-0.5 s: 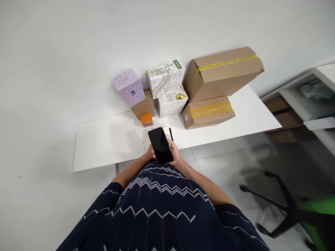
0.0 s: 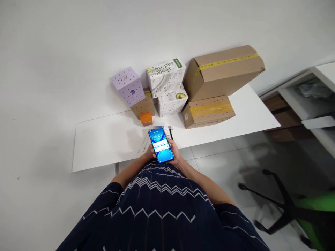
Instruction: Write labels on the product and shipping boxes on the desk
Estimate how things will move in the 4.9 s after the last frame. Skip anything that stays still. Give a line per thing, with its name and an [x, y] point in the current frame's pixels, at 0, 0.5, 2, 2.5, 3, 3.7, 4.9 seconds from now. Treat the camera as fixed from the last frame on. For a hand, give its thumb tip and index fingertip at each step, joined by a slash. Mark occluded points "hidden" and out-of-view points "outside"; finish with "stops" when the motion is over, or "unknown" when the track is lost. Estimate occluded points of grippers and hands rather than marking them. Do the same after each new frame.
smartphone with picture case: [161, 145] [168, 142] [185, 138] stops
small white dotted avocado box: [157, 131] [157, 131] [159, 138] [152, 142] [122, 123] [125, 115] [125, 115]
slim white Super Meal box: [165, 77] [165, 77] [165, 77] [165, 77] [165, 77] [165, 77] [160, 136]
right hand: [164, 138]/[153, 141] [173, 136]/[161, 138] [165, 143]/[167, 143] [159, 148]/[159, 148] [160, 149]/[159, 148] [167, 146]/[166, 145] [165, 134]/[166, 128]

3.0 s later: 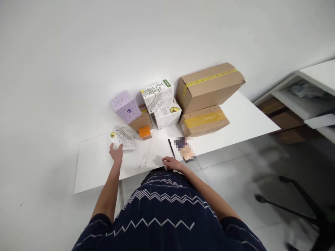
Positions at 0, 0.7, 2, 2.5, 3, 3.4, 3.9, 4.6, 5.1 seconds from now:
small white dotted avocado box: [122, 139] [125, 132] stops
slim white Super Meal box: [158, 95] [158, 95] [159, 150] [155, 149] [156, 150] [157, 156] [158, 154] [157, 150] [156, 150]
left hand: [122, 144]/[113, 143] [135, 125]/[135, 122] [154, 156]/[149, 145] [152, 147]/[146, 142] [143, 142]/[145, 143] [148, 145]/[150, 150] [153, 158]/[150, 142] [149, 150]/[146, 140] [155, 148]/[149, 141]
right hand: [162, 163]/[161, 162] [169, 158]/[168, 157] [165, 147]/[166, 141] [163, 147]/[165, 141] [168, 142]/[168, 140] [167, 142]/[165, 144] [170, 157]/[166, 142] [171, 147]/[169, 141] [168, 144]/[168, 140]

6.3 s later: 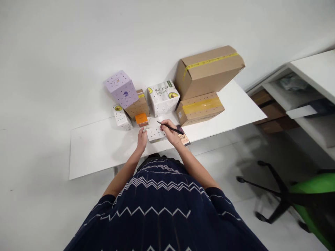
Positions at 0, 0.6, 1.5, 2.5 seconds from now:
black pen: [171, 128] [166, 130] [164, 133] [174, 126]
right hand: [163, 126]/[162, 125] [158, 129]/[158, 130] [156, 131]/[156, 133] [174, 134]/[173, 134]

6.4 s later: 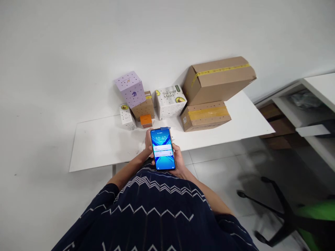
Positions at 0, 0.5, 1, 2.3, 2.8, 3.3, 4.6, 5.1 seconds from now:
smartphone with picture case: [163, 149] [185, 138] [181, 137] [187, 136] stops
black pen: hidden [175, 136] [175, 136] [175, 136] [175, 136] [175, 136] [193, 135] [189, 147]
slim white Super Meal box: hidden [162, 136] [163, 136] [120, 108] stops
large white Super Meal avocado box: [170, 102] [170, 102] [170, 102] [170, 102] [169, 101] [168, 110] [168, 126] [166, 137]
right hand: [171, 142]/[154, 144] [183, 140]/[187, 136] [176, 140]/[181, 135] [177, 140]/[181, 136] [179, 112]/[183, 104] [179, 123]/[179, 120] [186, 129]/[180, 135] [180, 137]/[176, 143]

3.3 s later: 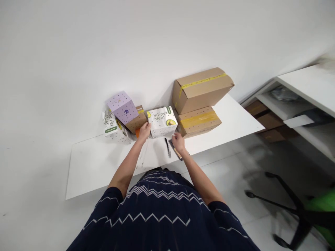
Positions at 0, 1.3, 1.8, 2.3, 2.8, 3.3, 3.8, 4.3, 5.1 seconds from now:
black pen: [167, 147] [186, 149] [185, 159] [182, 158] [181, 157] [180, 157] [180, 152] [184, 152] [178, 148]
large white Super Meal avocado box: [162, 121] [164, 138] [164, 148] [162, 146] [158, 144] [158, 150] [160, 152] [162, 153] [158, 141]
left hand: [151, 123]/[151, 122] [152, 146]/[150, 142] [147, 149]/[151, 152] [148, 149]/[148, 144] [148, 158]/[146, 150] [144, 148]/[145, 146] [149, 154]/[144, 145] [147, 151]/[150, 151] [150, 159]/[146, 151]
right hand: [174, 133]/[175, 129] [181, 138]/[177, 144] [177, 146]/[175, 152] [177, 144]/[174, 149] unknown

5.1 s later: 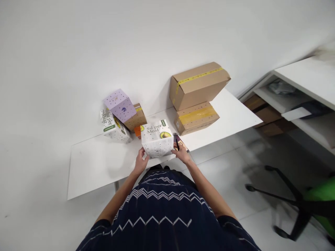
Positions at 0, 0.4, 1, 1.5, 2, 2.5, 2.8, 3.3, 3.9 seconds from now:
black pen: [177, 144] [185, 147] [173, 129] [168, 129] [166, 130] [188, 131] [173, 143] [171, 150] [171, 151]
left hand: [149, 156]/[146, 149] [137, 151]/[138, 147] [168, 148]/[166, 138] [168, 149]/[166, 138] [167, 148]/[166, 138] stops
right hand: [172, 151]/[171, 144] [180, 143]/[179, 141] [166, 128]/[166, 127] [164, 130]/[162, 130] [163, 130]/[162, 131] [182, 128]/[177, 130] [174, 150]/[174, 150] [174, 148]/[174, 147] [177, 147]/[180, 142]

